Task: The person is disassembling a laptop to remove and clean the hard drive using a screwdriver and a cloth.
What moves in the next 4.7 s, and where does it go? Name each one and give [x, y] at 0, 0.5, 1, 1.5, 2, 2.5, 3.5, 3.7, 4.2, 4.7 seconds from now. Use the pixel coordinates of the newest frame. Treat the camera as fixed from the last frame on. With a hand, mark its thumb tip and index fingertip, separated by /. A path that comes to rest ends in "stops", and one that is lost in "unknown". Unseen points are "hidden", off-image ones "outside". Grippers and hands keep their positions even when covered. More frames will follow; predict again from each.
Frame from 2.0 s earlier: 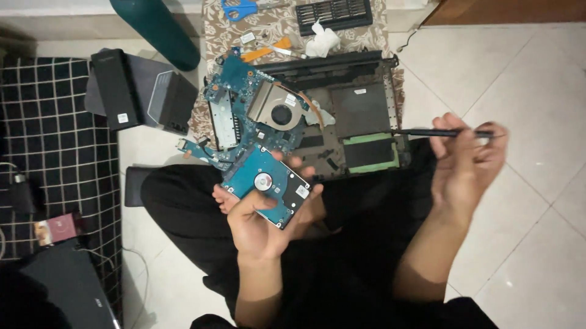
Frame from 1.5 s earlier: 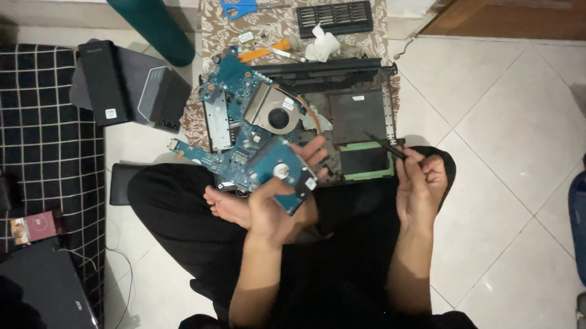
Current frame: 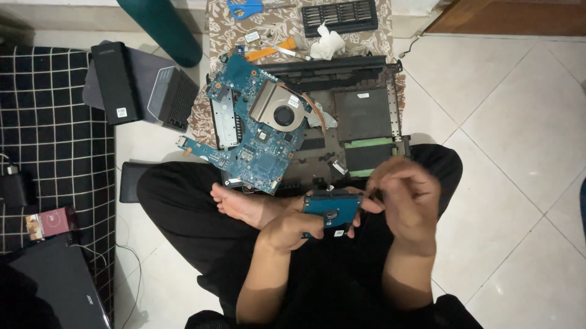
2.5-inch hard drive: [331, 218] [293, 208] [289, 197] [286, 188] [295, 196] [330, 197] [346, 201] [347, 199] [349, 202] [349, 189]
small blue drive circuit board: [331, 209] [292, 198] [287, 187] [283, 178] [292, 187] [328, 191] hidden hidden hidden hidden
black precision screwdriver: [361, 212] [335, 203] [336, 200] [330, 189] [421, 170] [409, 225] [366, 216] [368, 216] [383, 219] [383, 184]
left hand: [316, 240]/[360, 202] [278, 226]/[340, 186] [281, 222]/[334, 168] [279, 214]/[321, 151] [289, 217]/[330, 167] [327, 225]/[359, 182] [350, 225]/[367, 189] [357, 224]/[369, 187] [365, 233]/[370, 185] [361, 215]/[373, 178]
right hand: [391, 175]/[385, 179] [370, 120]/[368, 117] [360, 120]/[358, 115] [346, 212]/[344, 151] [435, 178]/[435, 174] [374, 221]/[385, 211] [333, 219]/[348, 207] [338, 217]/[351, 210] [355, 211]/[367, 200] [366, 180]/[364, 176]

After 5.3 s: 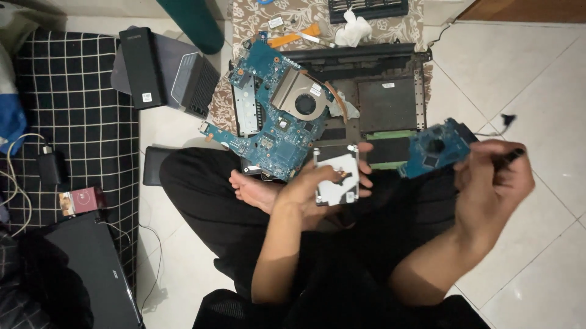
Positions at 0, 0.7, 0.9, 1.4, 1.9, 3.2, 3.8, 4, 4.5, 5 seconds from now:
2.5-inch hard drive: [336, 175] [311, 160] [290, 150] [292, 146] [311, 153] [289, 148] [299, 148] [302, 150] [293, 151] [293, 151]
small blue drive circuit board: [437, 149] [392, 144] [396, 141] [359, 139] [362, 144] stops
white insulating sheet with cutout: [337, 178] [319, 153] [297, 143] [294, 139] [311, 149] [391, 128] [387, 133] [390, 132] [405, 131] [406, 127]
black precision screwdriver: [508, 156] [459, 152] [448, 141] [401, 141] [409, 154] [434, 139] [424, 144] [429, 144] [440, 142] [443, 142]
left hand: [340, 178]/[364, 147] [317, 158]/[326, 133] [297, 150]/[305, 123] [296, 148]/[297, 120] [314, 161]/[317, 128] [290, 134]/[279, 117] [297, 136]/[278, 110] [298, 139]/[287, 112] [360, 152]/[340, 129] [357, 146]/[352, 144]
right hand: [482, 144]/[480, 145] [432, 143]/[435, 143] [429, 138]/[423, 132] [388, 138]/[374, 135] [381, 154]/[382, 152] [399, 134]/[410, 133] [392, 140]/[394, 134] [396, 139]/[397, 132] [410, 139]/[415, 135] [416, 135]/[417, 132]

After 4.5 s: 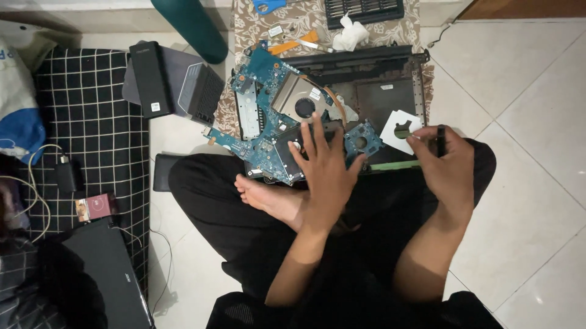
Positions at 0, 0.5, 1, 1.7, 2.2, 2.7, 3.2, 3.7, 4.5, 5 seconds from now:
2.5-inch hard drive: [292, 152] [292, 152] [292, 152] [292, 152] [296, 152] [297, 151] [294, 151] [299, 158] [255, 159] [250, 167]
small blue drive circuit board: [363, 142] [360, 146] [271, 137] [350, 140] [353, 145] [347, 143] stops
white insulating sheet with cutout: [402, 132] [402, 128] [363, 137] [337, 127] stops
black precision screwdriver: [440, 142] [443, 141] [394, 143] [402, 141] [402, 142] [430, 135] [430, 135] [410, 140] [377, 141] [377, 141]
crumpled white cloth: [349, 35] [349, 35] [349, 35] [349, 35] [349, 35] [349, 35] [349, 35] [349, 35] [349, 35] [349, 22]
left hand: [362, 154]/[341, 132] [357, 148]/[352, 146] [254, 136]/[250, 128] [340, 149]/[337, 125] [312, 175]/[278, 130] [311, 182]/[280, 133] [302, 162]/[280, 137] [293, 155]/[291, 146] [248, 147]/[255, 121] [226, 143]/[265, 122]
right hand: [410, 140]/[415, 135] [416, 136]/[417, 132] [374, 142]/[373, 136] [374, 147]/[384, 136] [377, 146]/[383, 141] [441, 126]/[426, 127] [452, 125]/[445, 130] [440, 130]/[443, 127] [385, 67]/[378, 45] [366, 27]/[361, 21]

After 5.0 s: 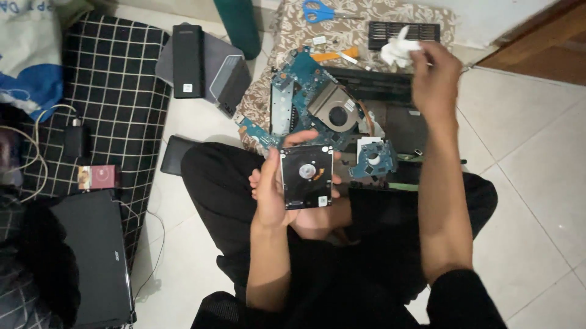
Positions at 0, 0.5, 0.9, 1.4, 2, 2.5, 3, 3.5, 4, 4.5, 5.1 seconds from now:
2.5-inch hard drive: [307, 175] [323, 165] [327, 203] [329, 205] [294, 180] [301, 181] [306, 182] [301, 181] [301, 184] [308, 188] [332, 193]
crumpled white cloth: [399, 49] [319, 183] [329, 182] [332, 179] [341, 209] [359, 219] [324, 249] [321, 253] [319, 258] [344, 243] [351, 219]
left hand: [274, 147]/[313, 132] [300, 160]/[322, 140] [301, 164]/[328, 140] [306, 168]/[332, 139] [250, 161]/[286, 131] [255, 162]/[294, 133] [260, 166]/[296, 136] [256, 164]/[296, 136] [255, 166]/[293, 137] [261, 170]/[300, 142] [295, 179]/[326, 149]
right hand: [415, 57]/[412, 51] [319, 201]/[311, 193] [322, 203]/[321, 188] [327, 203]/[329, 182] [349, 225]/[350, 207] [362, 228]/[357, 198] [329, 256]/[308, 213] [320, 257]/[302, 213] [325, 264]/[306, 222] [341, 252]/[349, 222] [341, 216]/[349, 204]

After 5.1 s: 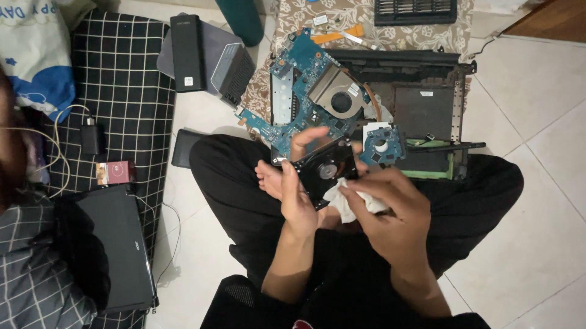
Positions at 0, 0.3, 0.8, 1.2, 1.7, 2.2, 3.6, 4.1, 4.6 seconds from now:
2.5-inch hard drive: [326, 173] [327, 174] [313, 165] [314, 171] [335, 174] [342, 177] [348, 168] [350, 171] [352, 171]
crumpled white cloth: [351, 201] [361, 193] [348, 212] [360, 204] [354, 205] [362, 205] [354, 205] [351, 218] [354, 217]
left hand: [291, 160]/[324, 128] [290, 161]/[324, 127] [264, 147]/[305, 125] [268, 154]/[313, 129] [302, 156]/[340, 133] [318, 163]/[351, 139] [324, 161]/[360, 141] [324, 161]/[359, 140] [329, 165]/[362, 143]
right hand: [342, 198]/[349, 186] [353, 184]/[352, 178] [347, 199]/[341, 196] [358, 192]/[363, 190] [352, 188]/[354, 189] [357, 196]/[364, 185] [342, 194]/[347, 182] [337, 211]/[340, 201] [339, 208]/[342, 197]

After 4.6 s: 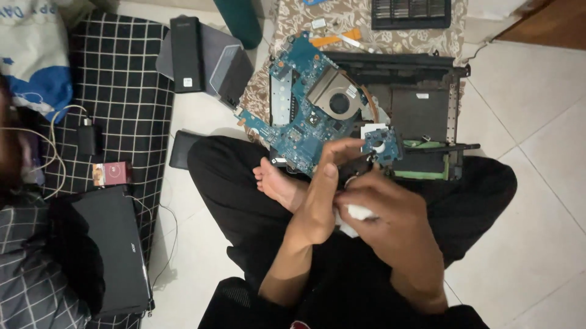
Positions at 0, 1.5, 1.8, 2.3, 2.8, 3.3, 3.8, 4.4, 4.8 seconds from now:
crumpled white cloth: [354, 217] [357, 207] [356, 217] [360, 211] [362, 205] [363, 199] [363, 198] [362, 214] [362, 205]
left hand: [329, 165]/[361, 143] [332, 172]/[365, 154] [332, 175]/[366, 156] [336, 177]/[371, 157] [336, 174]/[369, 156] [334, 174]/[369, 155] [332, 169]/[373, 149] stops
right hand: [339, 208]/[342, 197] [345, 206]/[349, 193] [345, 206]/[350, 196] [349, 205]/[355, 194] [349, 201]/[356, 192] [353, 196]/[360, 185] [355, 182]/[353, 185] [349, 191]/[348, 194] [351, 189]/[347, 195]

